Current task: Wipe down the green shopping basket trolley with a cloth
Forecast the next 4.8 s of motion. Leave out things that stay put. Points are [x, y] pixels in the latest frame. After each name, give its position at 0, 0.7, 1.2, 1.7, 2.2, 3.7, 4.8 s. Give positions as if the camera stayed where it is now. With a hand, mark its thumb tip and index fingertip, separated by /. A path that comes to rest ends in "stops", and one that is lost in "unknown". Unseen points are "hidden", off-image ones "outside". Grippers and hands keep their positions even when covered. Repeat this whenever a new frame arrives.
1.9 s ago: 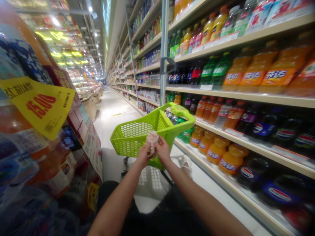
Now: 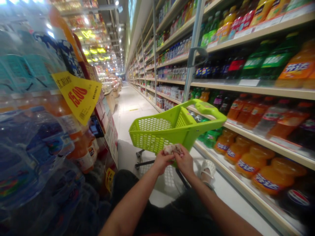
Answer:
white cleaning cloth: [172, 150] [196, 120] [186, 128] [180, 146] [177, 136] [162, 144] [149, 140]
left hand: [200, 152]/[195, 147] [196, 155]/[195, 148] [193, 153]/[193, 146] [189, 153]/[189, 146] [185, 150]/[185, 141] [173, 149]/[173, 139] [162, 148]/[162, 139]
right hand: [199, 148]/[200, 143] [224, 130]/[217, 123] [217, 136]/[209, 130] [207, 149]/[200, 144] [199, 141]/[193, 136] [185, 146]/[180, 144] [170, 142]/[166, 140]

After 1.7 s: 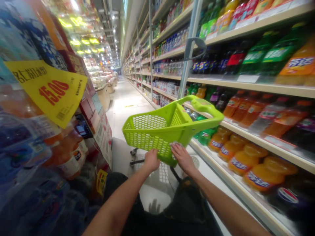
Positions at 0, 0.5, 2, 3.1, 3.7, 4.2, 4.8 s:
white cleaning cloth: [173, 146] [170, 136] [155, 144] [141, 140] [132, 137] [135, 132] [141, 133]
left hand: [183, 154]/[183, 147] [178, 152]/[179, 141] [166, 150]/[167, 139] [155, 149]/[155, 139] [150, 149]/[149, 140] [151, 148]/[151, 138] [158, 148]/[159, 137]
right hand: [202, 149]/[195, 145] [194, 141]/[187, 136] [179, 146]/[174, 144] [163, 142]/[159, 139] [153, 139]/[151, 137] [158, 136]/[153, 132] [166, 136]/[161, 133]

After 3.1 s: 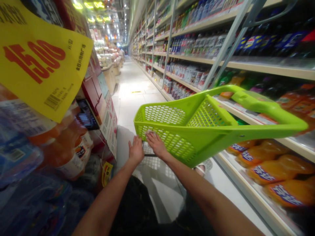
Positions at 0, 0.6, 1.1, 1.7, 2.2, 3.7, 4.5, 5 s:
white cleaning cloth: [150, 134] [139, 130] [143, 125] [151, 127] [158, 139] [183, 123] [195, 130] [236, 116]
left hand: [166, 147]/[166, 135] [159, 146]/[159, 135] [161, 145]/[161, 134] [171, 148]/[172, 135] [178, 150]/[179, 136] [204, 153]/[206, 139] [224, 156]/[225, 137] [239, 157]/[242, 138]
right hand: [176, 139]/[171, 135] [164, 135]/[161, 132] [171, 133]/[165, 128] [182, 135]/[175, 129] [187, 144]/[182, 139] [218, 139]/[211, 130] [235, 146]/[226, 137] [277, 141]/[271, 127]

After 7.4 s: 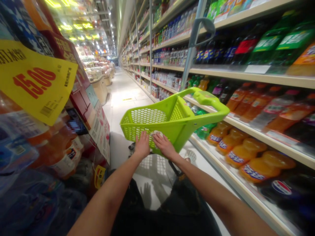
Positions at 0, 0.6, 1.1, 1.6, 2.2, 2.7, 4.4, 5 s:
white cleaning cloth: [157, 134] [151, 138] [142, 133] [132, 126] [127, 126] [134, 128] [196, 126] [168, 131]
green shopping basket trolley: [166, 124] [166, 124] [166, 124] [166, 124] [166, 124] [166, 124] [158, 149] [145, 152]
left hand: [173, 142]/[173, 131] [165, 143]/[166, 132] [159, 143]/[160, 133] [152, 141]/[152, 131] [147, 142]/[147, 134] [152, 141]/[152, 131] [169, 149]/[170, 131] [164, 156]/[163, 135]
right hand: [184, 139]/[178, 135] [177, 142]/[172, 139] [167, 138]/[163, 135] [158, 131]/[152, 128] [151, 132]/[147, 128] [159, 133]/[155, 130] [227, 123]/[220, 121] [203, 134]/[195, 129]

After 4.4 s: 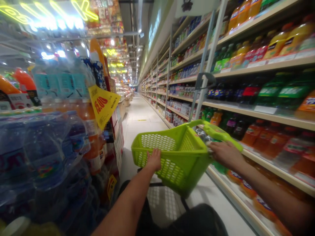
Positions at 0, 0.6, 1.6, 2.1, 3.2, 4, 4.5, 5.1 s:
white cleaning cloth: [209, 145] [185, 145] [192, 146] [186, 147] [185, 140] [191, 142] [188, 142] [193, 144]
green shopping basket trolley: [177, 156] [167, 155] [168, 156] [171, 153] [173, 139] [175, 140] [172, 138] [173, 135]
left hand: [184, 162]/[185, 146] [179, 167]/[180, 149] [179, 169]/[180, 151] [181, 164]/[182, 149] [181, 155]/[180, 143] [180, 152]/[180, 143] [183, 149]/[181, 139] [218, 144]/[215, 139]
right hand: [237, 146]/[231, 144] [215, 152]/[208, 147] [220, 154]/[214, 146] [212, 152]/[208, 144] [205, 146]/[202, 141] [212, 144]/[206, 140] [211, 145]/[206, 135] [224, 147]/[220, 139]

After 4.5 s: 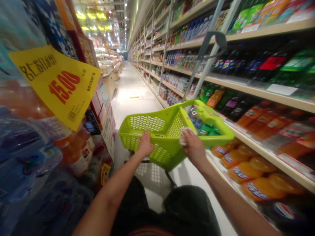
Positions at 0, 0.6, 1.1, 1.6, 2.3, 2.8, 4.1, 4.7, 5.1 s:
white cleaning cloth: [184, 135] [190, 137] [178, 140] [168, 142] [161, 141] [150, 139] [147, 138] [151, 140] [160, 137]
left hand: [178, 142]/[176, 130] [221, 140]/[217, 132] [199, 141]/[201, 135] [190, 141]/[192, 136] [183, 141]/[187, 137] [172, 143]/[175, 137] [168, 138]/[173, 133] [171, 131]/[171, 129] [179, 140]/[182, 130]
right hand: [212, 139]/[208, 128] [228, 144]/[225, 133] [218, 140]/[216, 132] [211, 142]/[208, 132] [203, 141]/[200, 132] [199, 143]/[196, 136] [188, 142]/[185, 133] [182, 137]/[181, 130] [181, 134]/[178, 133]

